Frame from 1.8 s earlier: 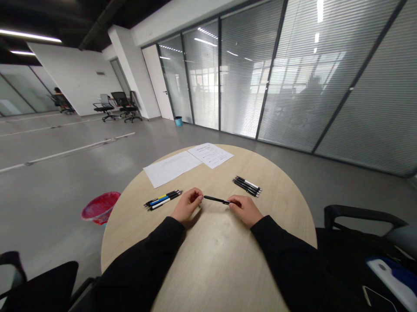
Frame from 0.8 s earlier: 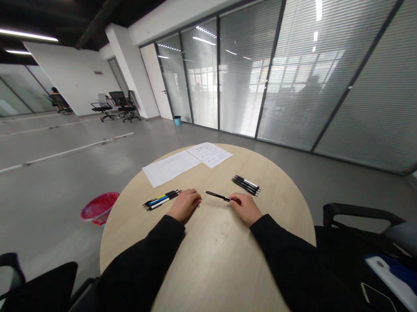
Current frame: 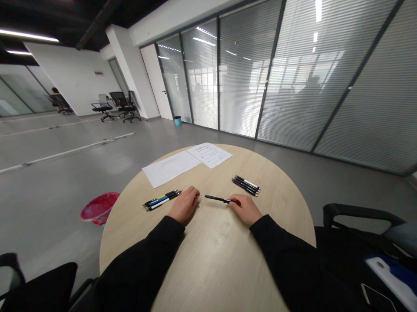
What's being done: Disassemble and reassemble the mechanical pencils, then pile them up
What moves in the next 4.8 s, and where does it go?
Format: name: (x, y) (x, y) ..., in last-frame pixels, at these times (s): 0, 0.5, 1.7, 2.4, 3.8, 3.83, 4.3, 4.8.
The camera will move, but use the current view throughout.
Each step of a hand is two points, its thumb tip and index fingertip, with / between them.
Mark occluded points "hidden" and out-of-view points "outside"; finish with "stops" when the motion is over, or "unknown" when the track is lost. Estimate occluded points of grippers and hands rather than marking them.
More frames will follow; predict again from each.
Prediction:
left hand: (198, 197)/(200, 199) (198, 197)/(201, 199) (201, 198)/(203, 200) (201, 197)/(201, 196) (203, 203)/(197, 207) (204, 203)/(198, 207) (201, 196)/(197, 207) (200, 192)/(197, 201)

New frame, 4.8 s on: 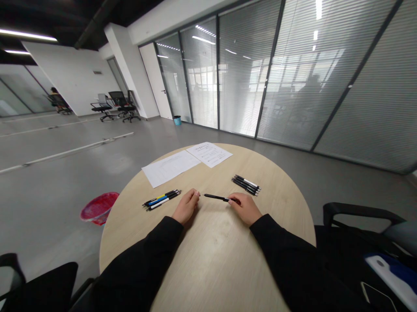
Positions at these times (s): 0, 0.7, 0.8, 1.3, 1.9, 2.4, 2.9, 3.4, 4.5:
left hand: (200, 192)/(197, 201) (202, 193)/(198, 203) (203, 193)/(197, 204) (203, 193)/(198, 204) (205, 197)/(201, 201) (207, 202)/(203, 197) (204, 195)/(198, 206) (206, 199)/(202, 199) (205, 198)/(202, 205)

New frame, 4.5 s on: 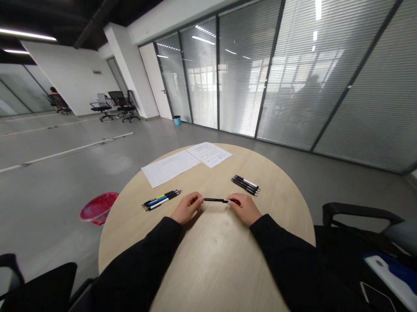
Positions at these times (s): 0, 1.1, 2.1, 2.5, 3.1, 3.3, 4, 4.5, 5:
left hand: (205, 198)/(201, 206) (204, 197)/(201, 208) (202, 194)/(200, 198) (206, 190)/(205, 194) (211, 193)/(213, 194) (213, 195)/(215, 195) stops
right hand: (229, 202)/(226, 203) (228, 203)/(225, 204) (224, 209)/(220, 209) (222, 209)/(215, 199) (217, 218)/(208, 217) (216, 218)/(210, 219) stops

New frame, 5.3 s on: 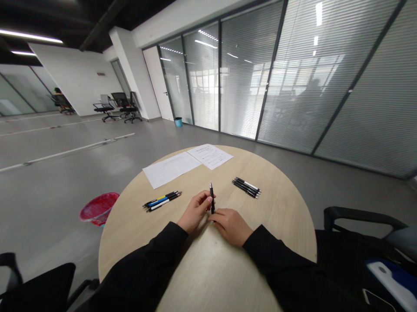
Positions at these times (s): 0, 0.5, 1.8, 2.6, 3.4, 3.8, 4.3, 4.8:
black mechanical pencil: (212, 199) (212, 200) (211, 202) (225, 199) (240, 191) stops
left hand: (214, 198)/(215, 200) (214, 198)/(215, 201) (209, 198)/(206, 201) (205, 200)/(203, 200) (205, 202)/(205, 202) stops
right hand: (214, 223)/(210, 223) (214, 223)/(210, 223) (221, 214)/(219, 209) (236, 204)/(237, 205) (253, 199)/(251, 200) (253, 198)/(252, 199) stops

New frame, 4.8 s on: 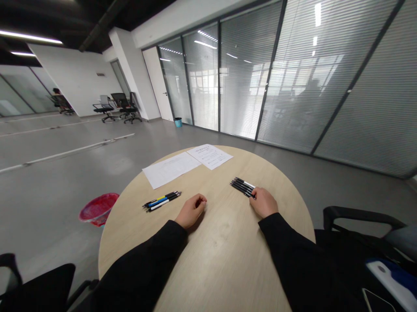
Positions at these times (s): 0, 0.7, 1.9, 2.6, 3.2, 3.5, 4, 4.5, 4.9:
blue mechanical pencil: (160, 201) (160, 201) (160, 201) (160, 205) (177, 200) (204, 210) (218, 203) stops
left hand: (206, 204)/(206, 205) (193, 200)/(195, 201) (172, 194)/(175, 195) (171, 193)/(174, 194) (194, 194)/(197, 191) (204, 194)/(204, 197) (209, 201)/(205, 201) (204, 203)/(201, 204) (204, 204)/(200, 204)
right hand: (254, 197)/(253, 196) (233, 207)/(232, 208) (232, 207)/(231, 209) (231, 207)/(231, 209) (229, 206)/(227, 208) (222, 208)/(221, 209) (222, 207)/(220, 206) (224, 205)/(220, 202) (227, 203)/(224, 201)

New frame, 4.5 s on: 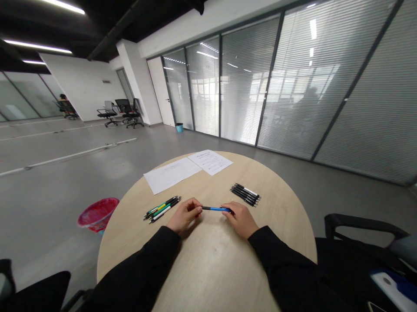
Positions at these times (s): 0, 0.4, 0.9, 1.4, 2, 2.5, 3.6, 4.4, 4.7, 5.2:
right hand: (223, 212)/(220, 208) (227, 209)/(224, 208) (229, 208)/(225, 206) (230, 206)/(227, 204) stops

